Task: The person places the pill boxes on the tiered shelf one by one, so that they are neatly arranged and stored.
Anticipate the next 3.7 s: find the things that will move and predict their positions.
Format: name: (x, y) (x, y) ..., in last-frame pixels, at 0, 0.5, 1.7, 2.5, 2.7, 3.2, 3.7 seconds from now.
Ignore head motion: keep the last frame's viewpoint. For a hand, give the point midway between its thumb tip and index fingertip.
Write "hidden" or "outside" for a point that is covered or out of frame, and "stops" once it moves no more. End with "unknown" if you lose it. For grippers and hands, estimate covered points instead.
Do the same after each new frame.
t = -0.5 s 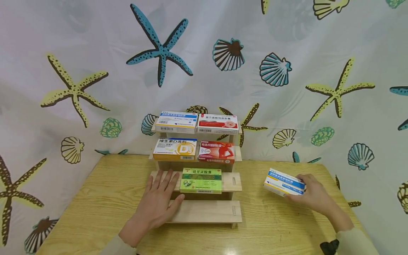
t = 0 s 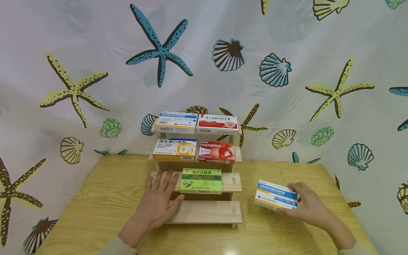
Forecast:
blue and white pill box: (277, 197) (269, 206) (227, 218) (206, 218) (203, 217) (199, 215) hidden
right hand: (263, 192) (257, 198) (220, 208) (202, 209) (199, 208) (197, 206) unknown

